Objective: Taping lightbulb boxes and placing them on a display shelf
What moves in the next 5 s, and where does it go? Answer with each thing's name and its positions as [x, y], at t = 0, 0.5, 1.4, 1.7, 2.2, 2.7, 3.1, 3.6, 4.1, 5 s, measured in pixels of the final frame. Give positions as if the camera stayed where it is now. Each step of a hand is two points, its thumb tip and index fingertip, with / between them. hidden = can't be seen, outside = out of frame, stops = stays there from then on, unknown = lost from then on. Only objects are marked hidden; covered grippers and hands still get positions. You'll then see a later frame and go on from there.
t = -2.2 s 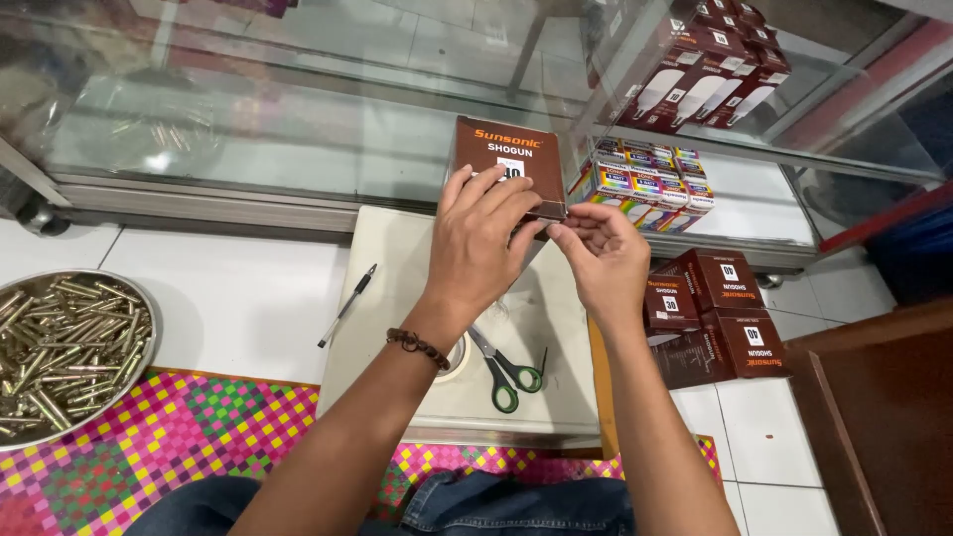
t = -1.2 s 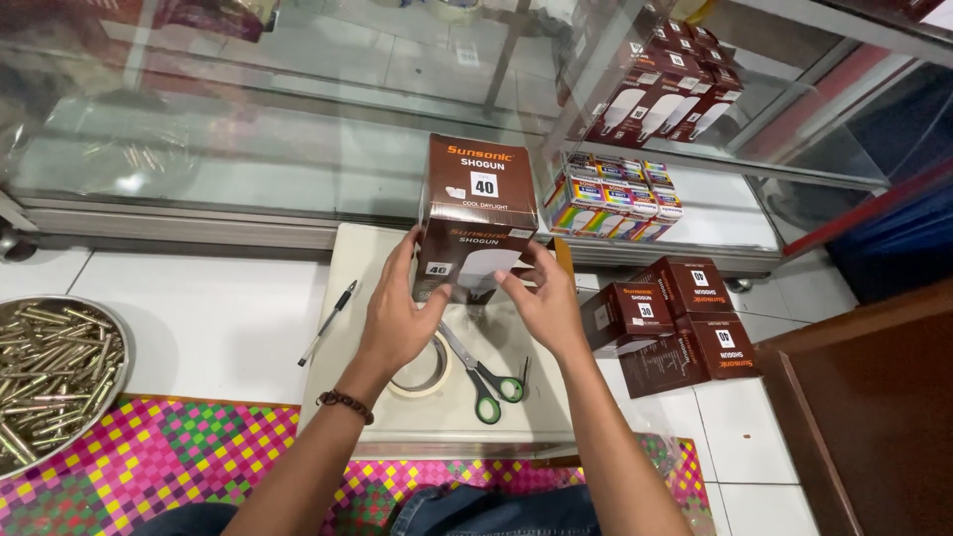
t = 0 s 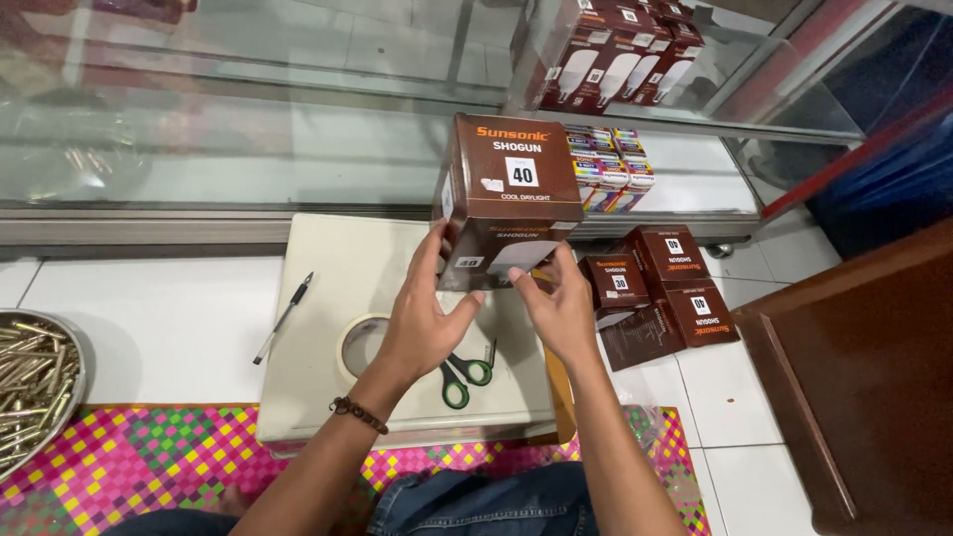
brown Sunsonic 40 lightbulb box: [508, 201] [742, 186] [867, 69] [860, 64] [865, 68] [861, 71] [863, 75] [866, 82] [826, 70] [777, 71]
left hand: [482, 295]/[442, 221] [642, 297]/[611, 218] [746, 186]/[720, 114] [744, 181]/[729, 99] [750, 178]/[742, 91] [743, 184]/[737, 95] [756, 183]/[767, 101] [776, 175]/[818, 125] [741, 162]/[772, 120] [711, 160]/[720, 91]
right hand: [512, 275]/[541, 236] [685, 252]/[700, 229] [782, 146]/[814, 125] [801, 131]/[818, 100] [811, 128]/[828, 98] [795, 135]/[817, 109] [782, 158]/[797, 142] [771, 154]/[800, 158] [749, 127]/[801, 158] [728, 128]/[784, 131]

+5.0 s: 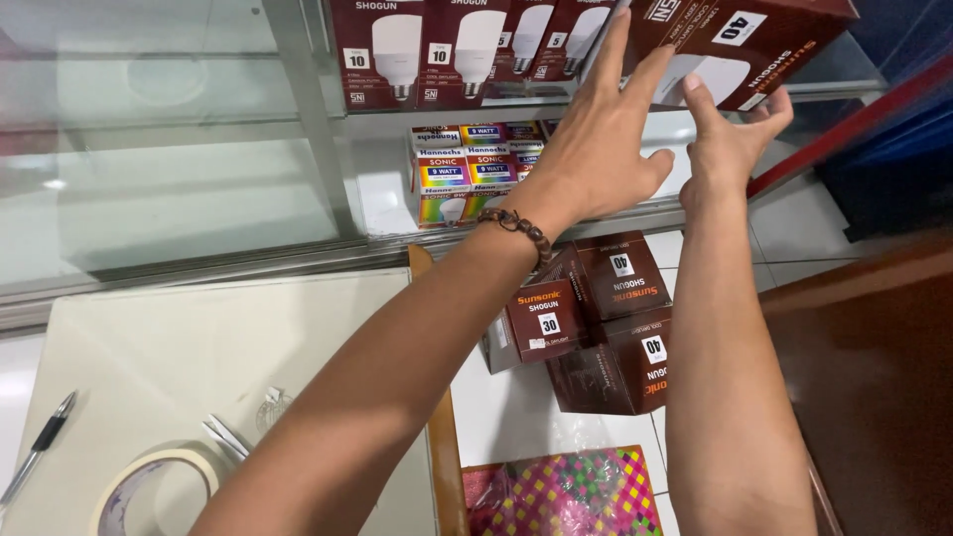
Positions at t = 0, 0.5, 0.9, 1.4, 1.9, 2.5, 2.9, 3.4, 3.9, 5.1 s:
brown Sunsonic 40 lightbulb box: [722, 42] [729, 33] [749, 26] [756, 4] outside stops
brown Sunsonic 40 lightbulb box: hidden hidden hidden hidden hidden hidden hidden outside outside [108, 313]
left hand: [655, 155]/[664, 44] [664, 144]/[664, 63] [627, 160]/[641, 76] [630, 154]/[623, 72] [619, 173]/[649, 80] outside outside outside unknown
right hand: [695, 86]/[779, 83] [684, 77]/[798, 39] [656, 28]/outside [690, 21]/outside [658, 91]/[750, 13] outside outside outside unknown

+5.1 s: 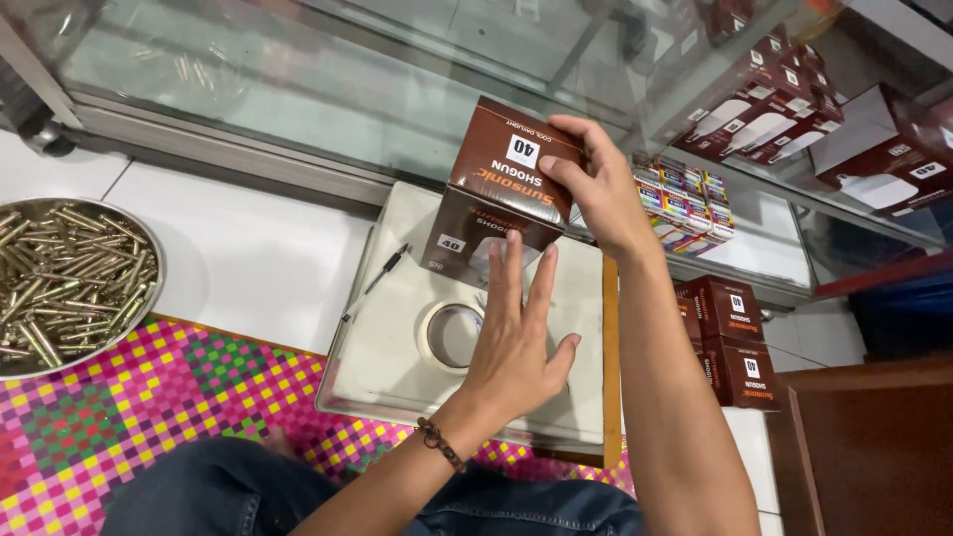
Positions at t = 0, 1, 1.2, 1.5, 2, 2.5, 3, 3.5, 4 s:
roll of masking tape: [453, 335] [453, 335] [453, 335] [464, 338] [465, 333] [346, 271] [412, 290] [427, 303] [441, 307]
black ballpoint pen: [377, 280] [377, 280] [377, 280] [377, 280] [377, 280] [423, 322] [469, 364] [494, 378] [483, 389]
left hand: [572, 338]/[553, 246] [461, 296]/[432, 227] [455, 298]/[427, 229] [450, 319]/[444, 298] [470, 373]/[467, 357] [352, 290]/[351, 268] [407, 299]/[420, 315] [419, 308]/[447, 298] [434, 310]/[459, 326]
right hand: [538, 167]/[550, 118] [540, 251]/[552, 221] [530, 273]/[537, 246] [529, 354]/[532, 338] [527, 370]/[523, 363] [387, 311]/[391, 256] [471, 372]/[475, 349] [491, 365]/[488, 332] [453, 354]/[467, 352]

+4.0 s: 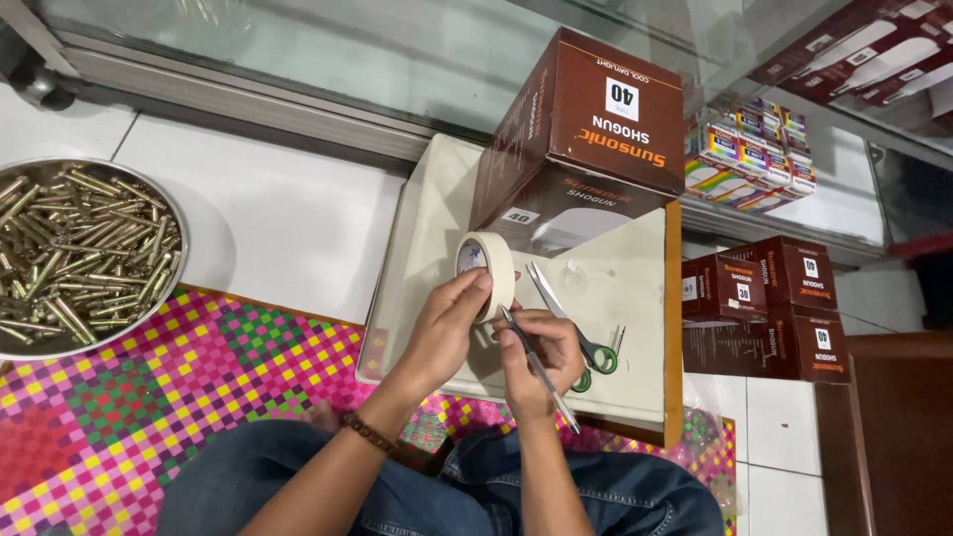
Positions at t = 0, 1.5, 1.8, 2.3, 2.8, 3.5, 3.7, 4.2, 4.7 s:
left hand: [483, 281]/[510, 298] [487, 278]/[498, 309] [486, 279]/[499, 308] [488, 278]/[501, 310] [487, 277]/[500, 309] [486, 280]/[497, 311] [485, 281]/[503, 308] [483, 280]/[501, 306] [484, 275]/[490, 311]

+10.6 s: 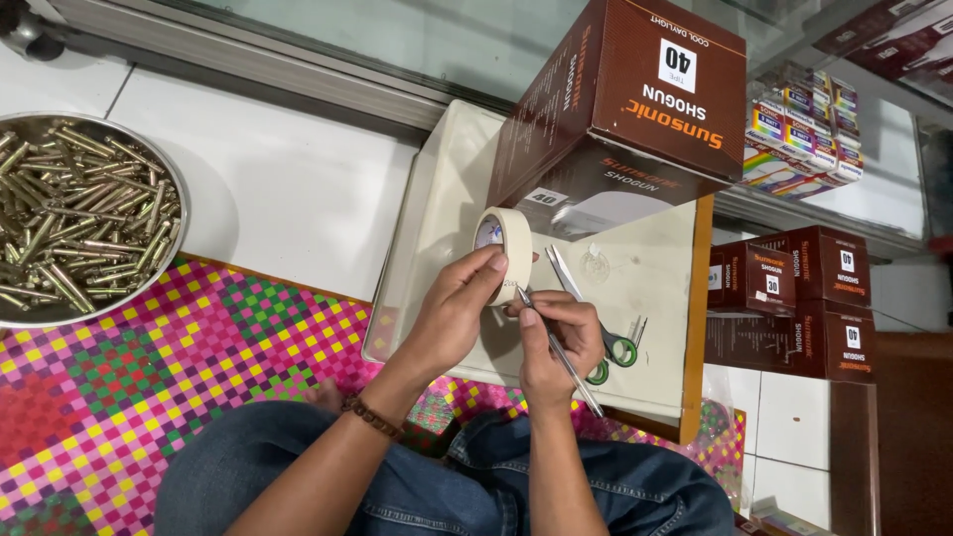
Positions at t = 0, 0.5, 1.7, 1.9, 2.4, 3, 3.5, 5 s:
left hand: [499, 256]/[513, 291] [498, 256]/[517, 287] [498, 259]/[520, 285] [497, 259]/[520, 284] [495, 259]/[517, 286] [496, 258]/[520, 283] [498, 260]/[521, 281] [524, 321]/[547, 266]
right hand: [527, 310]/[537, 313] [529, 312]/[539, 315] [535, 310]/[546, 312] [533, 309]/[544, 312] [532, 310]/[542, 314] [535, 312]/[544, 316] [535, 307]/[546, 311] [544, 311]/[554, 298]

